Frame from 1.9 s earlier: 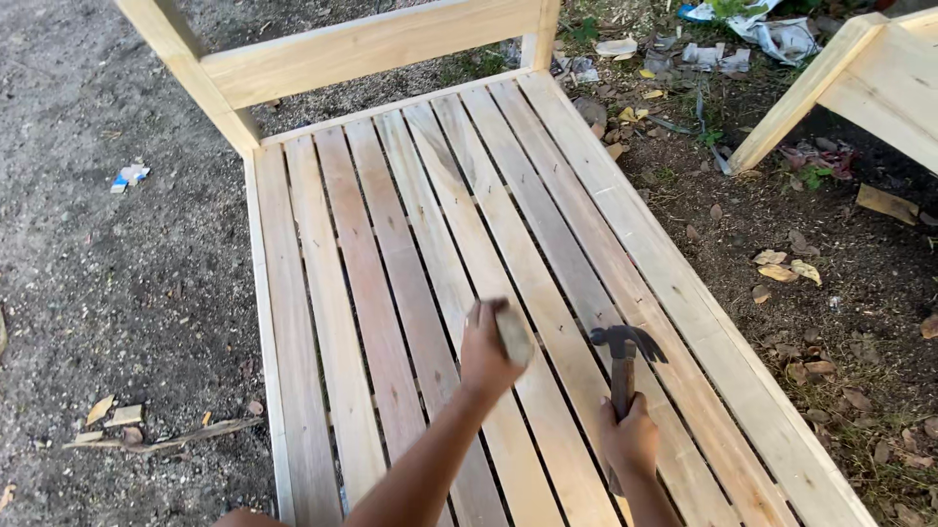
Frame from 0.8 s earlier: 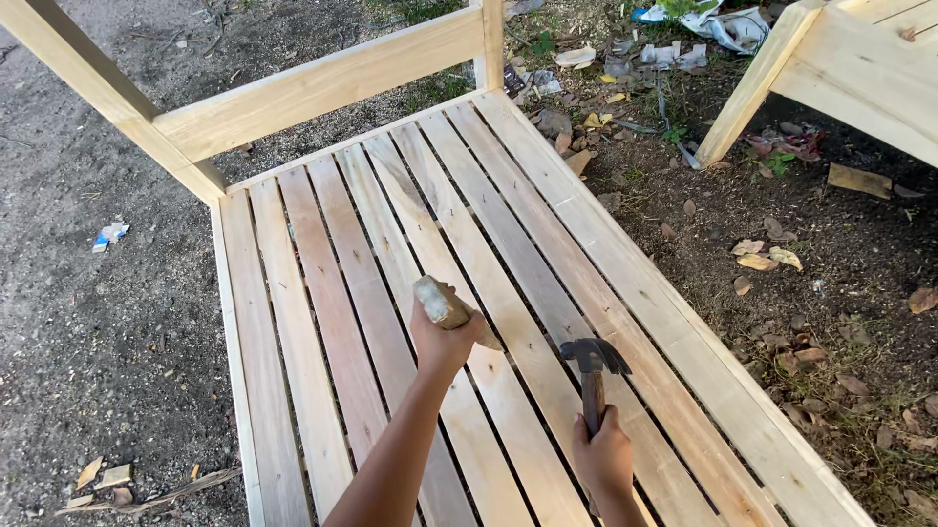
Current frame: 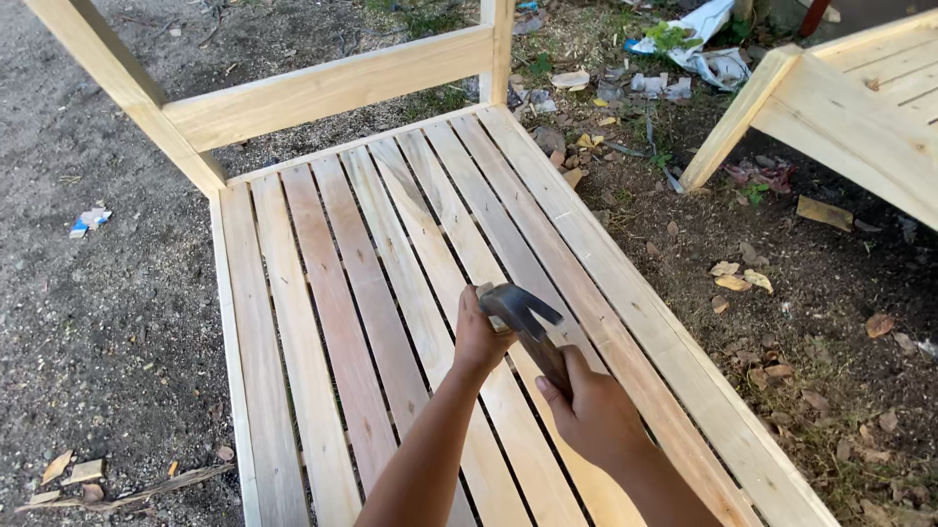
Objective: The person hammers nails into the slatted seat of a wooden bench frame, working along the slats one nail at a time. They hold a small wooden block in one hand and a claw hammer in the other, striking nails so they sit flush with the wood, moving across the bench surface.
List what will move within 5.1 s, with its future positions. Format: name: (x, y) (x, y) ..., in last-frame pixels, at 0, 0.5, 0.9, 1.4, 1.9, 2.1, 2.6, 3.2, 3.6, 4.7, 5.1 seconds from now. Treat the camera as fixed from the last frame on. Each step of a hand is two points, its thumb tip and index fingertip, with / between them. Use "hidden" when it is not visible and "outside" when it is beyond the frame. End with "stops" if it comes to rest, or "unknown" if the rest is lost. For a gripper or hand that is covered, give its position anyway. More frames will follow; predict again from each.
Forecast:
claw hammer: (536, 340) (605, 389) (561, 357) (616, 344) (625, 345) (564, 356) (579, 376) (606, 402) (598, 403) (599, 389) (602, 337)
small wooden block: (492, 307) (497, 309) (493, 310) (501, 308) (502, 303) (502, 301) (496, 300) (512, 371) (488, 302) (516, 295) (532, 290)
left hand: (523, 326)/(492, 290) (516, 336)/(488, 300) (513, 335)/(487, 302) (517, 337)/(488, 297) (515, 334)/(485, 288) (515, 334)/(484, 287) (511, 330)/(477, 285) (527, 364)/(504, 332) (513, 319)/(483, 281) (540, 323)/(514, 279) (549, 317)/(521, 274)
right hand: (544, 374)/(563, 360) (590, 411)/(606, 419) (557, 401)/(574, 392) (581, 387)/(600, 380) (579, 378)/(605, 367) (562, 383)/(581, 384) (575, 407)/(592, 409) (591, 424)/(601, 439) (584, 423)/(593, 436) (584, 404)/(595, 412) (605, 384)/(624, 380)

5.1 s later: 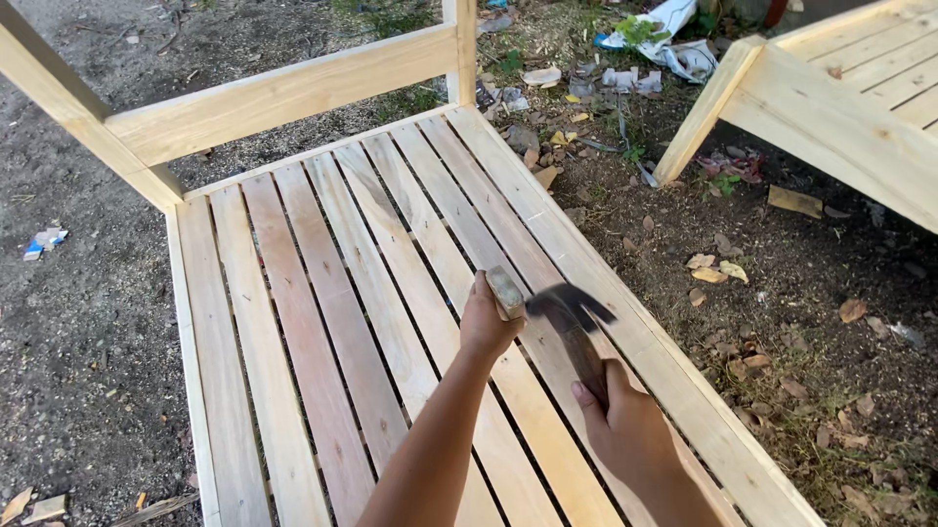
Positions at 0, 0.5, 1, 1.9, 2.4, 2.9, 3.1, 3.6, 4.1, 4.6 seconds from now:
claw hammer: (576, 340) (581, 344) (586, 348) (571, 352) (610, 414) (595, 418) (593, 418) (608, 402) (624, 355) (649, 374)
small wooden block: (506, 293) (516, 295) (520, 297) (520, 297) (502, 289) (514, 269) (503, 283) (538, 295) (558, 299) (553, 299)
left hand: (524, 319)/(494, 277) (531, 326)/(494, 272) (531, 327)/(498, 277) (531, 327)/(499, 277) (521, 321)/(486, 271) (544, 292)/(509, 252) (530, 303)/(502, 267) (558, 320)/(529, 272) (569, 323)/(548, 281) (565, 327)/(541, 285)
right hand: (581, 388)/(601, 383) (583, 380)/(604, 371) (575, 378)/(596, 373) (566, 387)/(585, 388) (597, 442)/(603, 440) (582, 441)/(582, 449) (579, 440)/(580, 447) (598, 422)/(603, 433) (609, 400)/(622, 400) (616, 421)/(627, 430)

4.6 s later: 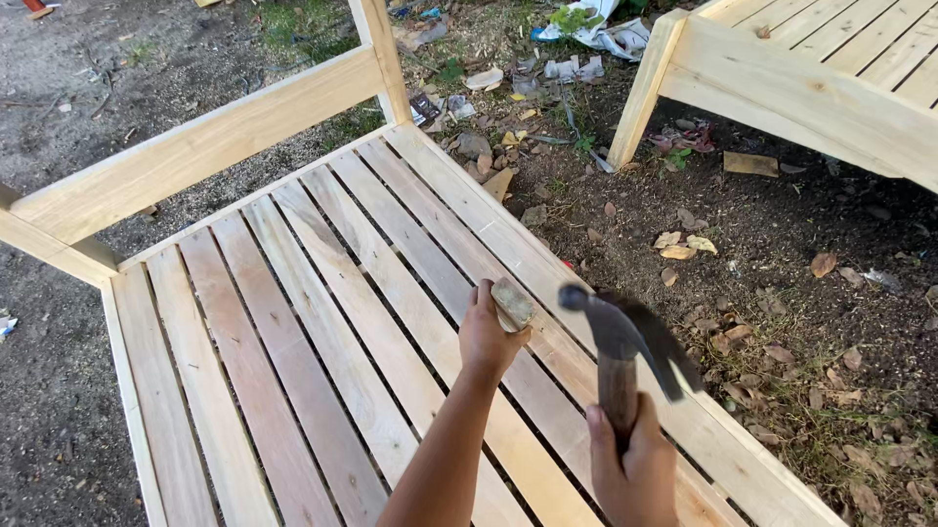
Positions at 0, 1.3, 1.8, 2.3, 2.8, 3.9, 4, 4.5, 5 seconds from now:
claw hammer: (619, 366) (568, 355) (581, 377) (561, 442) (562, 436) (531, 424) (504, 387) (478, 387) (435, 423)
small wooden block: (511, 305) (521, 301) (517, 300) (498, 302) (607, 247) (350, 463) (351, 464) (360, 460) (346, 467)
left hand: (529, 331)/(497, 293) (534, 329)/(499, 278) (529, 330)/(497, 282) (520, 331)/(487, 289) (609, 275)/(574, 214) outside/(384, 465) (386, 520)/(369, 461) (363, 511)/(372, 460) (359, 512)/(356, 463)
right hand: (592, 421)/(606, 428) (569, 374)/(588, 372) (575, 408)/(597, 407) (556, 465)/(588, 428) (561, 463)/(587, 424) (518, 465)/(539, 469) (490, 435)/(514, 433) (462, 424)/(486, 421) (428, 450)/(453, 452)

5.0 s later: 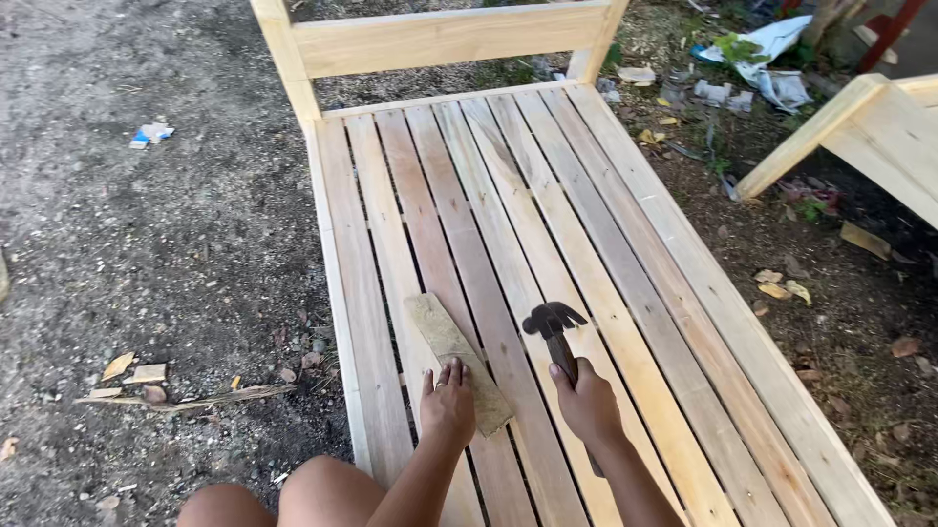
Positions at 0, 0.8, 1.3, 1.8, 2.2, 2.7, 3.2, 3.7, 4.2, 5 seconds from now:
claw hammer: (561, 351) outside outside outside outside outside outside outside outside outside
small wooden block: (457, 362) (512, 399) (525, 422) (498, 430) (486, 424) (475, 417) (470, 389) (472, 402) (473, 410) (489, 485)
left hand: (461, 400)/(463, 362) (520, 475)/(513, 421) (530, 525)/(550, 459) (526, 481)/(525, 429) (516, 472)/(534, 420) (500, 473)/(528, 432) (483, 472)/(515, 434) (487, 473)/(521, 433) (488, 457)/(527, 422) outside/(454, 464)
right hand: (552, 369)/(566, 380) outside outside outside outside outside outside outside outside outside

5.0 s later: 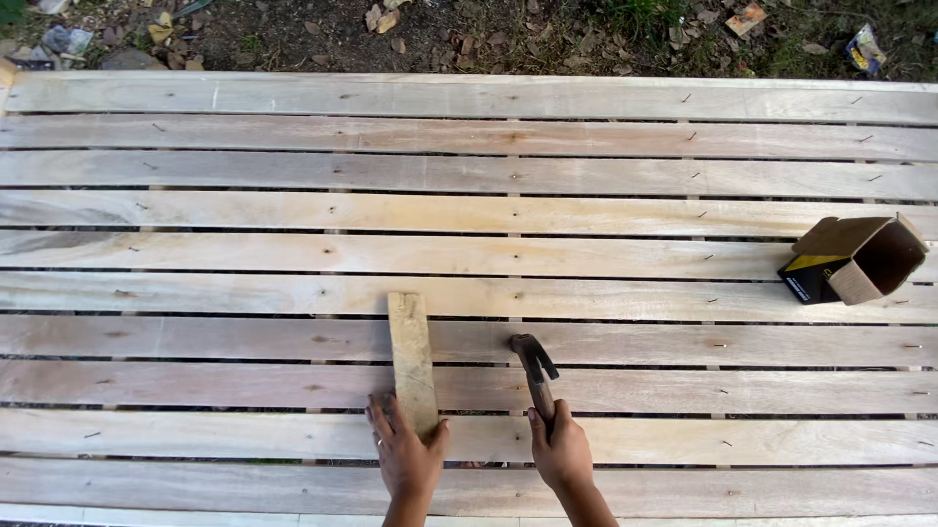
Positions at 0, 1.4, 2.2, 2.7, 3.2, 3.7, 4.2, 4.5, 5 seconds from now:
claw hammer: (539, 386) outside (741, 503) outside outside outside (734, 485) (701, 429) (717, 430)
small wooden block: (413, 366) outside outside (739, 506) (718, 507) (725, 505) (738, 506) stops
left hand: (443, 424)/(384, 395) outside/(562, 507) (662, 497)/(637, 498) (669, 466)/(669, 475) (639, 461)/(636, 470) (645, 460)/(642, 471) (655, 462)/(655, 475) stops
right hand: (534, 407)/(549, 412) outside outside outside outside outside outside/(738, 526) (710, 469)/(718, 480) (720, 466)/(725, 453)

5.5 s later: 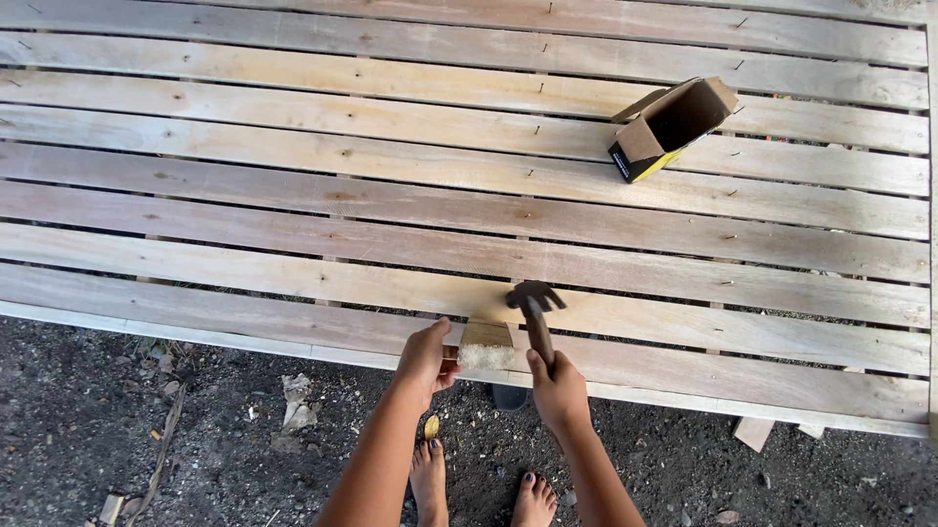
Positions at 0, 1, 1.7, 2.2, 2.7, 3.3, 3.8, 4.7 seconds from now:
claw hammer: (538, 328) (617, 360) (618, 380) (576, 432) (538, 491) outside (491, 480) (444, 470)
small wooden block: (485, 344) (490, 412) (490, 412) (490, 412) (490, 412) (459, 355) (493, 310) (486, 375)
left hand: (445, 332)/(450, 340) (447, 301)/(476, 279) (466, 307)/(493, 284) (472, 323)/(501, 296) (473, 325)/(496, 291) (461, 373)/(488, 360) (483, 321)/(515, 308) (460, 387)/(502, 377)
right hand: (534, 358)/(542, 374) (561, 368)/(612, 375) (573, 402)/(619, 409) (515, 438)/(526, 449) (487, 466)/(492, 468) (473, 469)/(470, 478) (455, 438)/(449, 445) (393, 451)/(400, 456)

